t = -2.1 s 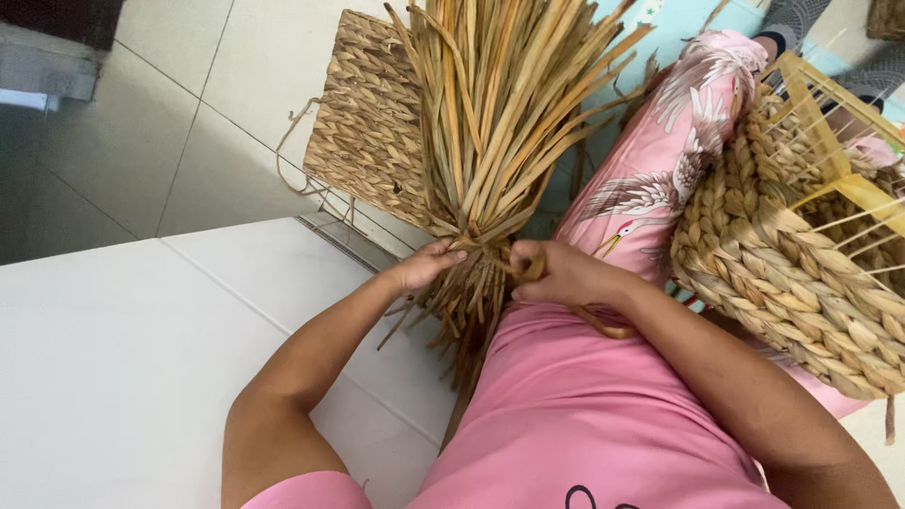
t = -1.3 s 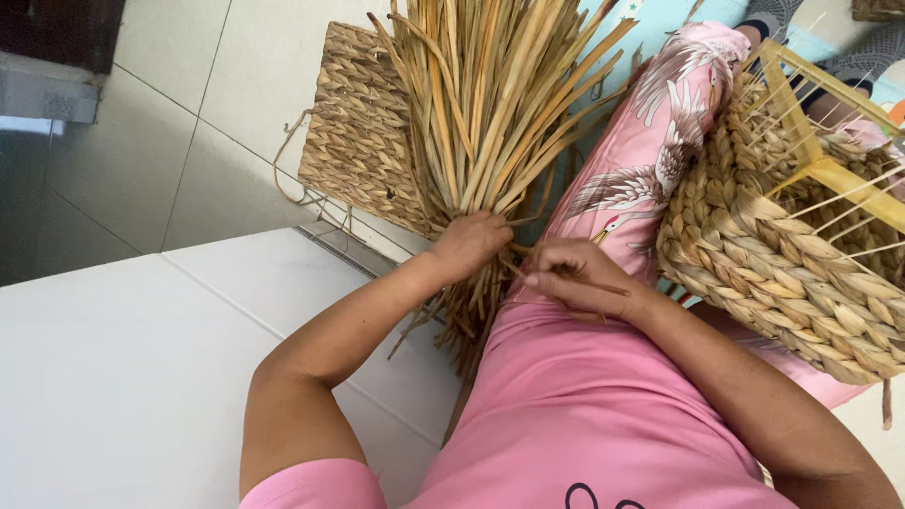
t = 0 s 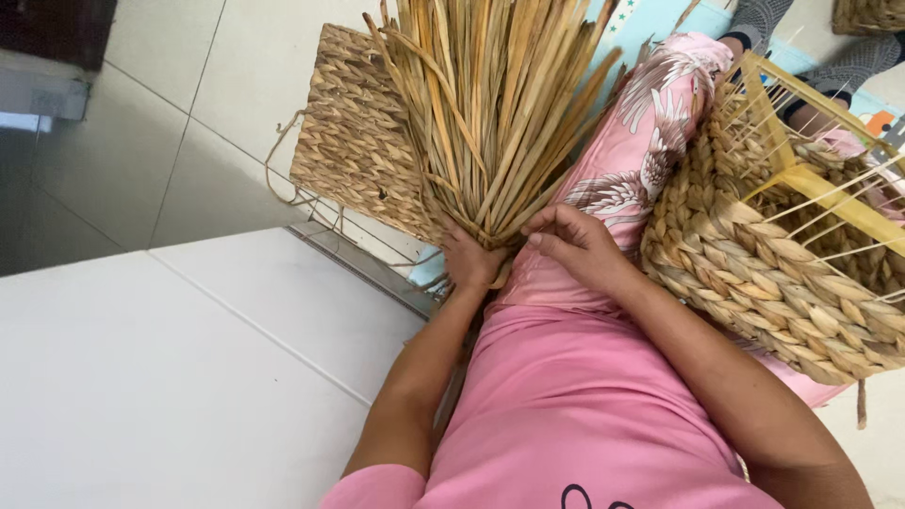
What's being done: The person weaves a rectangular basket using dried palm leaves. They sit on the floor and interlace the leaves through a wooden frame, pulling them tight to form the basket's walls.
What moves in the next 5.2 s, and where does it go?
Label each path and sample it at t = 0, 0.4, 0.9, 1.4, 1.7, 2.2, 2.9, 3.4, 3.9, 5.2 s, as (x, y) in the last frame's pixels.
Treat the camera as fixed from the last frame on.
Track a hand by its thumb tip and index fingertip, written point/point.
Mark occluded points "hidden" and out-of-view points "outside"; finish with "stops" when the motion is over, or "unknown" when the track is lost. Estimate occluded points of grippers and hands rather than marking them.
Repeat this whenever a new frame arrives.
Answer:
bundle of dried palm leaves: (488, 127) (473, 129) (315, 73) (440, 164) (429, 166) (427, 159) (423, 150) (422, 149) (418, 149) (434, 147)
left hand: (507, 250)/(435, 213) (467, 182)/(453, 157) (284, 121)/(253, 49) (472, 300)/(431, 264) (443, 268)/(423, 259) (532, 233)/(547, 204) (467, 197)/(475, 163) (455, 195)/(463, 157) (483, 180)/(475, 170) (455, 226)/(459, 231)
right hand: (535, 241)/(530, 229) (534, 239)/(531, 232) (536, 249)/(533, 238) (531, 248)/(530, 236) (552, 259)/(548, 248) stops

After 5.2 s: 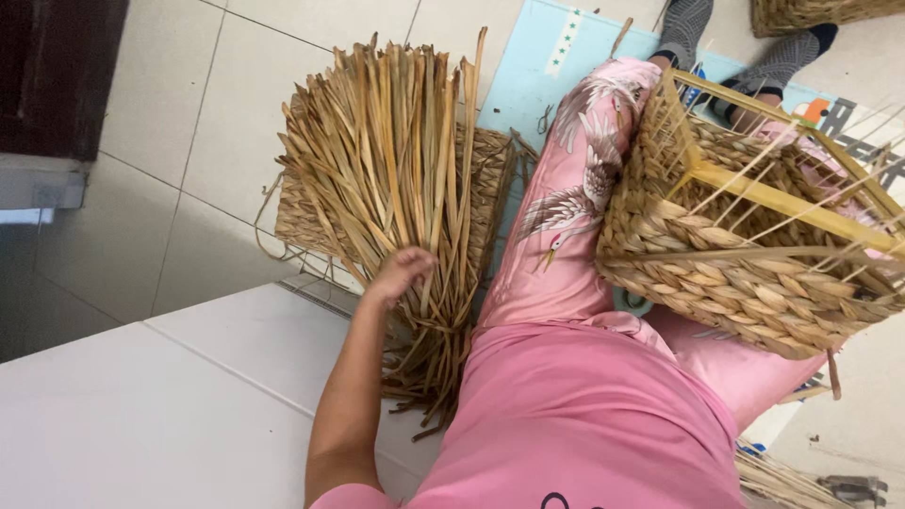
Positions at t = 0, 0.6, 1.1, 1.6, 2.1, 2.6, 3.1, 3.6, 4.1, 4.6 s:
partly woven basket with wooden frame: (742, 223) (762, 232) (759, 237) (748, 233) (746, 232) (744, 237) (738, 236) (736, 236) (743, 234) (753, 238)
long tan palm leaf strip: hidden (832, 313) outside (776, 358) (789, 393) (804, 430) outside outside (903, 371) (727, 374)
left hand: (434, 256)/(438, 260) (711, 266)/(705, 252) (759, 240)/(776, 220) (685, 229)/(697, 217) (694, 225)/(689, 197) (691, 230)/(687, 199) (675, 240)/(678, 230) (629, 254)/(622, 242) (603, 227)/(612, 212) (633, 238)/(626, 226)

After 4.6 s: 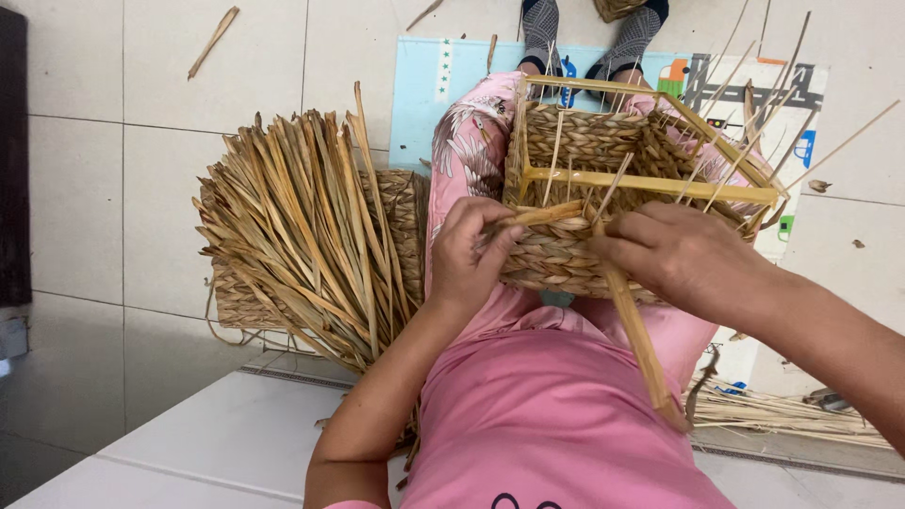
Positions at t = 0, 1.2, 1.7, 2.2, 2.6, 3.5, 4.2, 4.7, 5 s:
long tan palm leaf strip: (633, 325) (530, 335) (571, 358) (534, 317) (600, 282) (367, 359) (360, 357) (366, 375) (370, 373)
left hand: (518, 228)/(510, 218) (501, 220)/(497, 216) (504, 220)/(500, 213) (555, 296)/(563, 266) (565, 236)/(567, 220) (532, 206)/(531, 199) (517, 212)/(524, 198) (533, 218)/(527, 195) (513, 232)/(510, 226)
right hand: (631, 271)/(592, 242) (578, 227)/(577, 209) (594, 239)/(589, 218) (583, 222)/(584, 204) (587, 204)/(591, 188) (577, 191)/(572, 181) (559, 207)/(559, 192) (556, 214)/(553, 198) (555, 193)/(554, 187)

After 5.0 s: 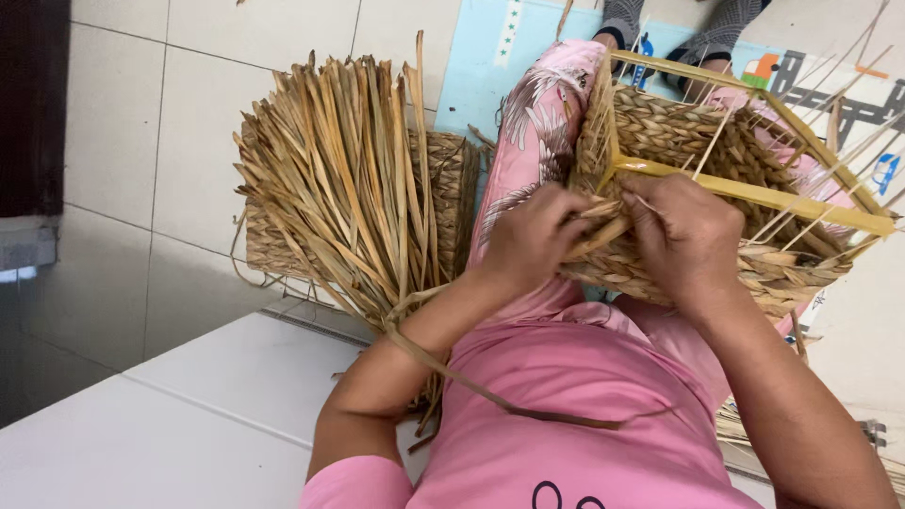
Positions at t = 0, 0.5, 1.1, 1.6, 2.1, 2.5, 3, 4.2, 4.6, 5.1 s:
partly woven basket with wooden frame: (721, 191) (708, 188) (729, 199) (729, 199) (744, 201) (742, 200) (743, 197) (756, 193) stops
long tan palm leaf strip: (407, 344) (499, 282) (505, 282) (505, 282) (505, 282) hidden hidden (483, 119) (489, 165) (496, 242)
long golden palm leaf strip: hidden hidden (679, 213) (444, 210) (405, 213) (439, 216) (461, 214) (446, 200) (434, 259) (509, 241)
left hand: (574, 224)/(571, 218) (411, 205)/(398, 205) (465, 220)/(481, 213) (606, 266)/(616, 206) (610, 215)/(605, 204) (634, 216)/(629, 197) (641, 205)/(639, 196) (596, 204)/(595, 183) (603, 203)/(607, 192) (623, 186)/(619, 169)
right hand: (634, 191)/(636, 184) (653, 200)/(690, 160) (813, 205)/(828, 168) (674, 222)/(686, 212) (643, 232)/(649, 223) (650, 215)/(653, 206) (657, 182)/(663, 186) (621, 192)/(628, 182) (633, 188)/(643, 177) (643, 203)/(649, 184)

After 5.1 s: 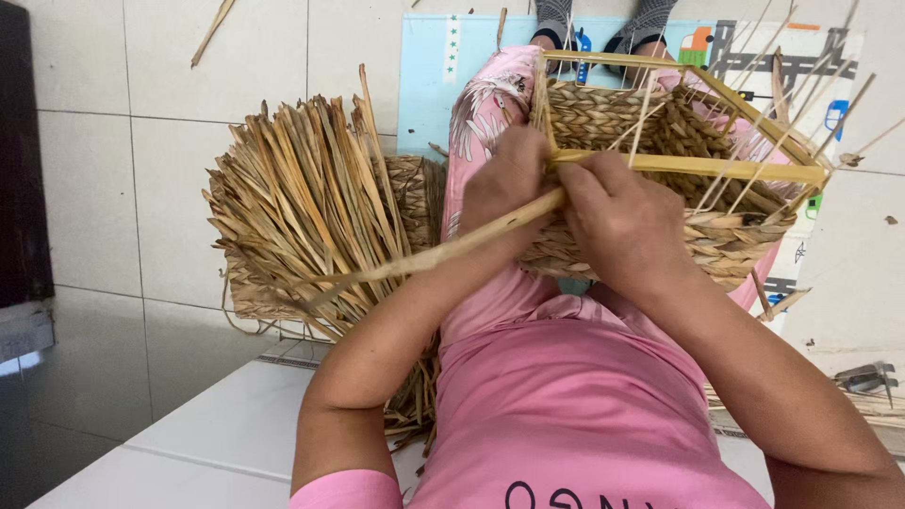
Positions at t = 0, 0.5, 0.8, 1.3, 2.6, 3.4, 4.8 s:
partly woven basket with wooden frame: (665, 170) (658, 174) (657, 173) (658, 177) (658, 183) (645, 177) (664, 217)
long tan palm leaf strip: (436, 256) (461, 266) (567, 243) (702, 307) (470, 197) (396, 172) (581, 330)
long golden palm leaf strip: (442, 254) (515, 220) (515, 220) (515, 220) (515, 220) (468, 251) (576, 210)
left hand: (554, 177)/(546, 162) (532, 179)/(537, 154) (528, 171)/(525, 159) (513, 175)/(519, 157) (428, 164)/(424, 137) (460, 220)/(461, 217) (464, 116)/(456, 99)
right hand: (569, 192)/(569, 174) (550, 180)/(558, 181) (543, 194)/(556, 181) (629, 191)/(622, 187) (645, 203)/(631, 203) (561, 202)/(537, 177) (732, 305)/(754, 289)

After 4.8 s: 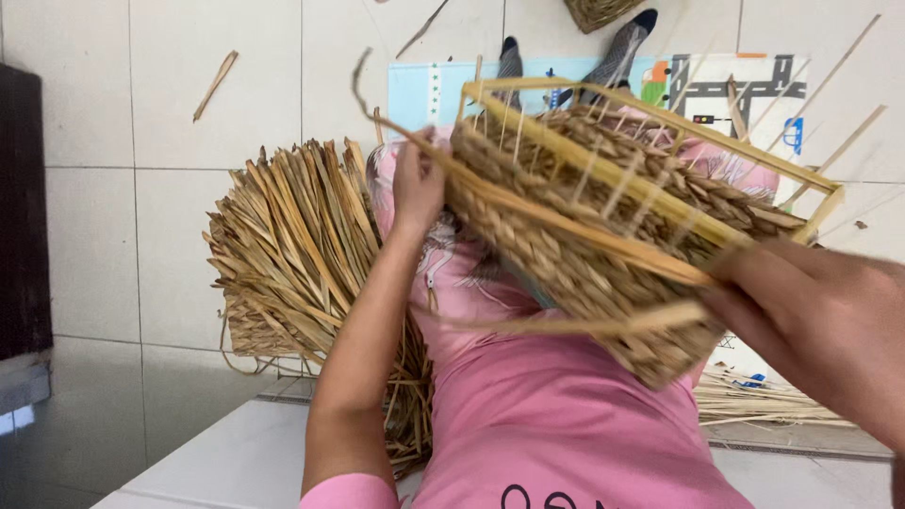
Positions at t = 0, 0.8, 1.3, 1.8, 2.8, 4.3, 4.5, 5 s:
partly woven basket with wooden frame: (629, 219) (581, 178) (569, 176) (567, 169) (573, 165) stops
long tan palm leaf strip: (559, 327) (602, 330) (607, 324) (613, 314) (495, 150) (651, 186) (464, 216) (486, 250)
long golden palm leaf strip: (537, 212) (510, 220) (516, 114) (535, 134) (480, 120) hidden hidden (658, 204)
left hand: (447, 145)/(440, 130) (466, 172)/(438, 147) (659, 197)/(672, 179) (716, 210)/(711, 203) (621, 175)/(626, 162) (669, 212)/(683, 179) (655, 199)/(670, 172) (622, 214)/(625, 198)
right hand: (693, 292)/(712, 277) (708, 205)/(722, 191) (720, 190)/(732, 178) (702, 188)/(706, 176) (692, 180)/(705, 166) (679, 179)/(686, 171) (681, 189)/(679, 174) (680, 166)/(678, 159)

